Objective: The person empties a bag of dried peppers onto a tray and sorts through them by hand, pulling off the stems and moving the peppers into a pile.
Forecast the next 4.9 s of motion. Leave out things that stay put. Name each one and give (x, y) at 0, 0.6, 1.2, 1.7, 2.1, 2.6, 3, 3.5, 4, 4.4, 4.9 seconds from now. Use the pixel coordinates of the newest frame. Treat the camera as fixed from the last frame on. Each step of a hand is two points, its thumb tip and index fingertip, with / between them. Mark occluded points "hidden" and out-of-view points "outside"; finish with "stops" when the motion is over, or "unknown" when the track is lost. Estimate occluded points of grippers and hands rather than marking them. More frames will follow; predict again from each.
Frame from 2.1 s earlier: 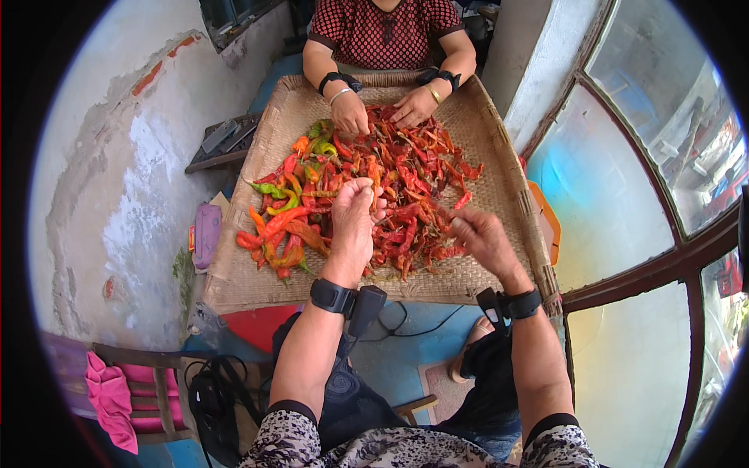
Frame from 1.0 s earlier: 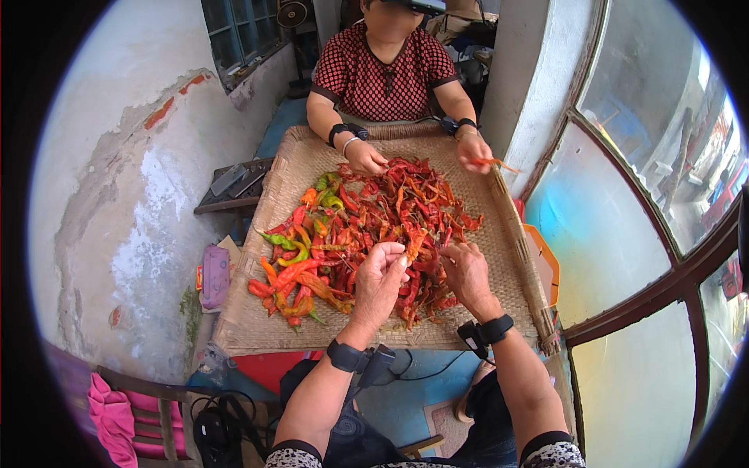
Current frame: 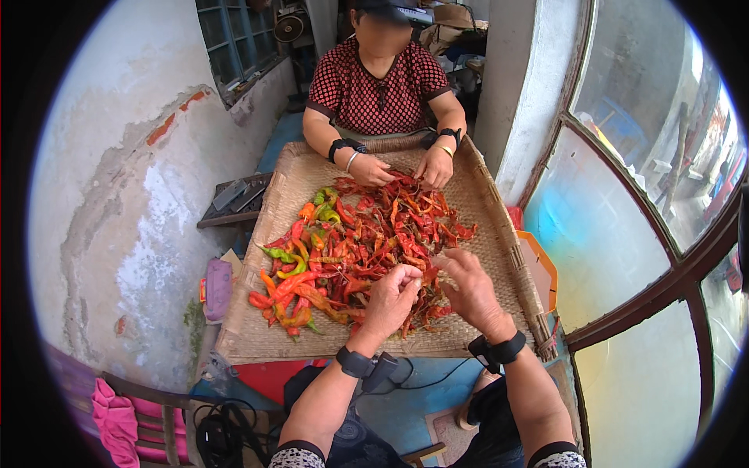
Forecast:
mottled orange dried pepper: (427, 275) (536, 238) hidden hidden hidden hidden hidden hidden hidden hidden hidden
short orange-red dried pepper: hidden hidden hidden hidden hidden (461, 297) (533, 242) hidden hidden hidden hidden
red dried pepper with pale stem: hidden hidden hidden hidden hidden hidden hidden hidden (390, 270) (480, 247) hidden
left hand: (418, 278)/(418, 273) (412, 291)/(406, 267) (369, 283)/(372, 268) (366, 291)/(369, 258) (403, 300)/(407, 291) (382, 280)/(382, 271) (391, 280)/(394, 266) (425, 294)/(428, 274) (356, 278)/(351, 270) (382, 281)/(375, 275) (403, 294)/(403, 282)
right hand: (451, 277)/(444, 255) (532, 245)/(538, 242) (406, 269)/(419, 234) (404, 290)/(386, 269) (447, 300)/(441, 286) (456, 267)/(455, 255) (547, 235)/(524, 233) (453, 271)/(454, 258) (406, 268)/(402, 257) (491, 240)/(488, 236) (447, 255)/(453, 237)

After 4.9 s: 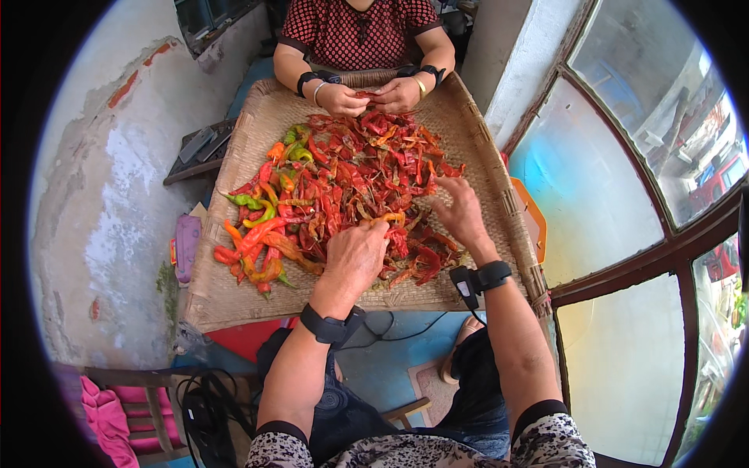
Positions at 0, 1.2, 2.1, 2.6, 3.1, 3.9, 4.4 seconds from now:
wrinkled orange-red dried pepper: hidden hidden (387, 209) (443, 196) hidden hidden hidden
left hand: (383, 238)/(382, 225) (422, 242)/(418, 200) (404, 213)/(411, 207) (417, 218)/(422, 212) (423, 221)/(423, 218) (415, 246)/(416, 243) (385, 212)/(381, 206)
right hand: (430, 196)/(437, 177) (435, 223)/(432, 212) (536, 191)/(540, 182) (463, 213)/(460, 216) (463, 221)/(465, 214) (473, 223)/(476, 204) (456, 212)/(454, 204)

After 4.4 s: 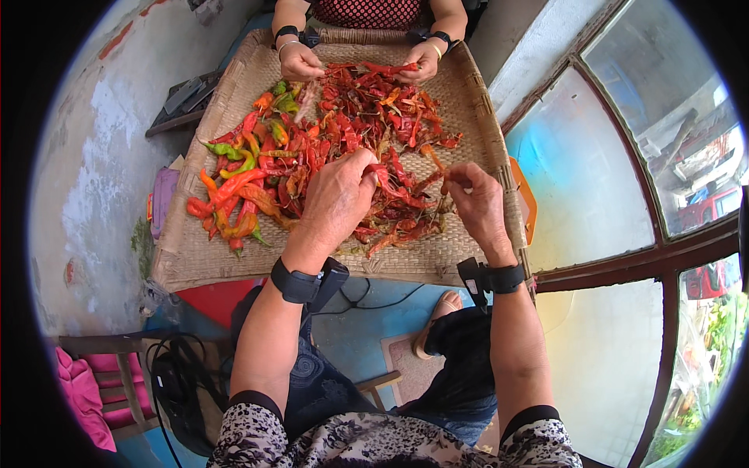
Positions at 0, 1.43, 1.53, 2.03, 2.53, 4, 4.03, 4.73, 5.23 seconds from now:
shriveled brown pepper scrap: hidden (472, 195) (491, 180) hidden hidden hidden hidden hidden hidden
curved red dried pepper: (380, 177) (389, 189) (393, 193) hidden hidden hidden hidden hidden hidden
long red dried pepper: hidden hidden hidden hidden hidden hidden hidden (437, 183) (485, 172)
left hand: (372, 171)/(368, 164) (375, 176)/(377, 170) (377, 179)/(380, 174) (384, 201)/(392, 196) (334, 182)/(335, 173) (334, 186)/(340, 177) (335, 186)/(342, 178) (371, 188)/(375, 172) (395, 189)/(393, 185)
right hand: (447, 180)/(446, 171) (484, 197)/(476, 185) (497, 188)/(491, 175) (450, 193)/(448, 169) (408, 191)/(393, 171) (403, 185)/(401, 165) (404, 185)/(402, 166) (451, 179)/(444, 176) (500, 173)/(495, 166)

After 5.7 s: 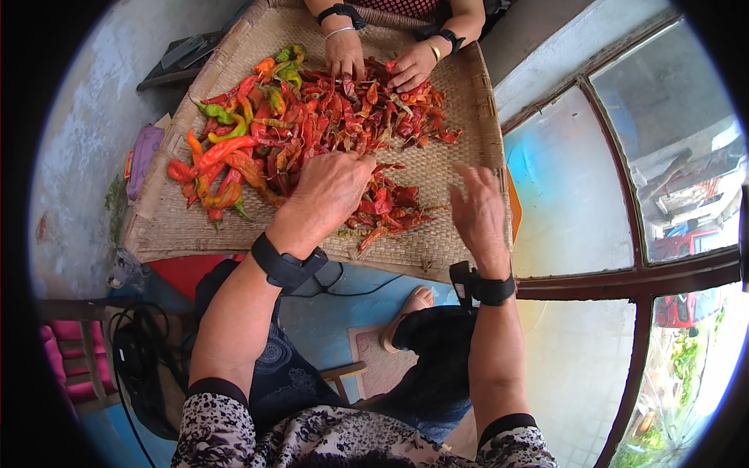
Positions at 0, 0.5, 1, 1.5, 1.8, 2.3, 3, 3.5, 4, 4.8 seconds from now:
curved bright red pepper: hidden (402, 174) (402, 174) (390, 173) (488, 157) hidden hidden hidden hidden hidden
slender dark red dried pepper: (387, 167) (399, 156) (402, 158) (391, 151) (399, 149) (426, 173) hidden hidden hidden hidden
left hand: (365, 173)/(355, 170) (382, 175)/(366, 173) (384, 172)/(370, 170) (375, 166)/(363, 165) (382, 167)/(368, 166) (406, 192)/(405, 182) (362, 187)/(369, 179) (353, 153)/(347, 141) (371, 161)/(369, 148) (361, 161)/(359, 152)
right hand: (454, 186)/(460, 165) (480, 170)/(482, 167) (501, 187)/(513, 168) (413, 175)/(414, 167) (492, 171)/(498, 167) (416, 187)/(415, 177) (442, 192)/(442, 176) (420, 191)/(417, 185) (494, 174)/(493, 175) (394, 192)/(399, 185)

